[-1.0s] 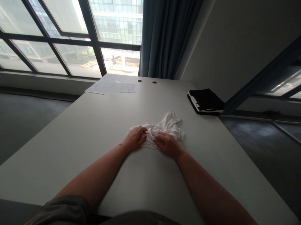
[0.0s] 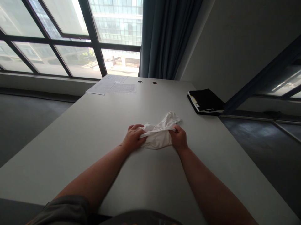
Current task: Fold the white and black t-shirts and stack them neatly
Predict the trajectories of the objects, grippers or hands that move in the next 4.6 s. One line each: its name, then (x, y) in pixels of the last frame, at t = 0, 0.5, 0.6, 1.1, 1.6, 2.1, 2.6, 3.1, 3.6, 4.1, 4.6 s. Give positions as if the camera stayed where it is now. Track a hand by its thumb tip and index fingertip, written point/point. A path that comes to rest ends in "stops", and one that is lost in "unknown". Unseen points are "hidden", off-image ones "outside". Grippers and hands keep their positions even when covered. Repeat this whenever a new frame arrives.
white t-shirt: (159, 134) (157, 135) (155, 134) (149, 131) (150, 126) (150, 140) (148, 137) (150, 133) (154, 132) (151, 139) (141, 166)
left hand: (145, 137)/(145, 136) (141, 130)/(140, 128) (140, 129)/(138, 125) (125, 121)/(127, 121) (130, 125)/(128, 113) (134, 131)/(138, 123) (124, 124)/(125, 122) (154, 156)/(157, 152) (140, 129)/(140, 134) (142, 130)/(141, 124) (142, 130)/(144, 123)
right hand: (168, 128)/(173, 133) (172, 125)/(175, 131) (171, 126)/(174, 131) (166, 130)/(166, 129) (170, 128)/(168, 127) (145, 158)/(139, 156) (164, 135)/(161, 131) (175, 126)/(175, 127) (190, 123)/(191, 125) (156, 139)/(152, 136) (146, 148)/(151, 153)

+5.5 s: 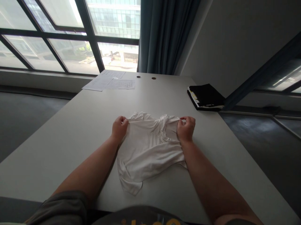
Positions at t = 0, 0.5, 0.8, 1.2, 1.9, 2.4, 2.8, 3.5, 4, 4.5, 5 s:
white t-shirt: (149, 149) (148, 152) (149, 153) (149, 151) (148, 149) (149, 153) (151, 154) (149, 156) (149, 154) stops
left hand: (126, 120)/(126, 122) (143, 131)/(145, 127) (139, 129)/(138, 126) (128, 119)/(128, 120) (133, 125)/(134, 121) (142, 130)/(140, 135) (141, 130)/(142, 127) (146, 140)/(144, 141) (141, 129)/(142, 125) (140, 126)/(140, 119) (137, 125)/(136, 114)
right hand: (179, 120)/(178, 119) (154, 133)/(152, 128) (163, 128)/(165, 128) (168, 124)/(168, 122) (163, 127)/(163, 120) (164, 126)/(169, 128) (175, 123)/(175, 120) (160, 133)/(162, 132) (164, 126)/(165, 123) (166, 126)/(165, 127) (160, 130)/(161, 131)

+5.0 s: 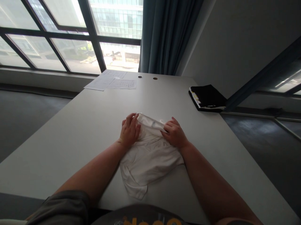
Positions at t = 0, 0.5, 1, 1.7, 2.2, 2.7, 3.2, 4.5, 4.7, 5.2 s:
white t-shirt: (150, 153) (150, 151) (149, 148) (151, 146) (152, 147) (154, 147) (158, 149) (151, 147) (152, 147) (150, 149)
left hand: (139, 125)/(138, 114) (146, 131)/(147, 124) (133, 125)/(131, 119) (107, 117)/(108, 112) (134, 125)/(134, 119) (135, 126)/(136, 119) (155, 151)/(157, 141) (131, 135)/(129, 124) (131, 140)/(128, 128) (145, 115)/(144, 109)
right hand: (162, 130)/(163, 132) (165, 129)/(165, 120) (169, 127)/(171, 116) (189, 122)/(187, 114) (178, 124)/(181, 119) (182, 126)/(187, 121) (168, 126)/(167, 119) (161, 113)/(162, 111) (167, 115)/(167, 109) (171, 115)/(169, 111)

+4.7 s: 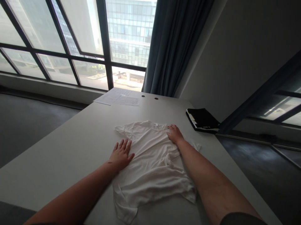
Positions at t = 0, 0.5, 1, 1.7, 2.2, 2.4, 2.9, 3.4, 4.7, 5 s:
left hand: (132, 154)/(131, 142) (147, 130)/(146, 125) (147, 127)/(147, 121) (149, 126)/(149, 120) (149, 125)/(147, 120) (146, 124)/(145, 118) (118, 131)/(120, 127) (120, 132)/(120, 133) (122, 125)/(122, 122) (121, 122)/(120, 117)
right hand: (167, 132)/(167, 127) (170, 133)/(169, 128) (170, 132)/(168, 129) (168, 132)/(167, 127) (168, 131)/(168, 126) (168, 130)/(167, 125) (169, 129)/(168, 125) (169, 129)/(168, 125) (191, 142)/(193, 142) (192, 140)/(196, 136)

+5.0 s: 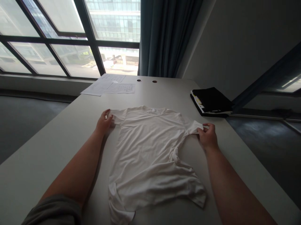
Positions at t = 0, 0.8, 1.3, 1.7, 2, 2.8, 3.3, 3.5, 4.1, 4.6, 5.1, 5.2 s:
left hand: (112, 115)/(110, 110) (129, 118)/(131, 112) (135, 121)/(135, 116) (140, 124)/(138, 123) (136, 126)/(136, 126) (138, 126)/(140, 121) (132, 109)/(131, 108) (130, 107)/(129, 107) (127, 106)/(127, 105) (142, 111)/(141, 107) (138, 130)/(139, 122) (133, 149)/(138, 139)
right hand: (198, 128)/(203, 124) (202, 128)/(199, 125) (198, 129)/(196, 125) (197, 129)/(196, 127) (196, 130)/(195, 128) (196, 130)/(194, 128) (195, 129)/(193, 128) (196, 130)/(193, 128) (196, 130)/(193, 128) (196, 130)/(194, 128) (199, 129)/(197, 125) (200, 127)/(199, 122)

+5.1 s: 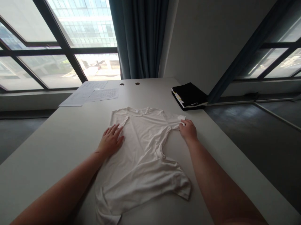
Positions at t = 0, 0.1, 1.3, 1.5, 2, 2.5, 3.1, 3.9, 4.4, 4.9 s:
white t-shirt: (138, 155) (139, 156) (138, 155) (138, 150) (136, 145) (135, 151) (133, 156) (134, 158) (132, 168) (136, 163)
left hand: (122, 136)/(124, 127) (119, 156)/(124, 145) (110, 152)/(112, 141) (110, 145)/(112, 135) (107, 176)/(112, 165) (98, 203)/(107, 187) (82, 208)/(88, 204) (76, 211)/(84, 204) (61, 219)/(74, 206) (112, 194)/(115, 176)
right hand: (181, 124)/(180, 121) (182, 122)/(181, 117) (151, 130)/(149, 122) (151, 125)/(149, 118) (157, 143)/(155, 141) (178, 158)/(179, 154) (186, 193)/(176, 187) (193, 189)/(194, 188) (194, 198)/(198, 190) (160, 177)/(158, 164)

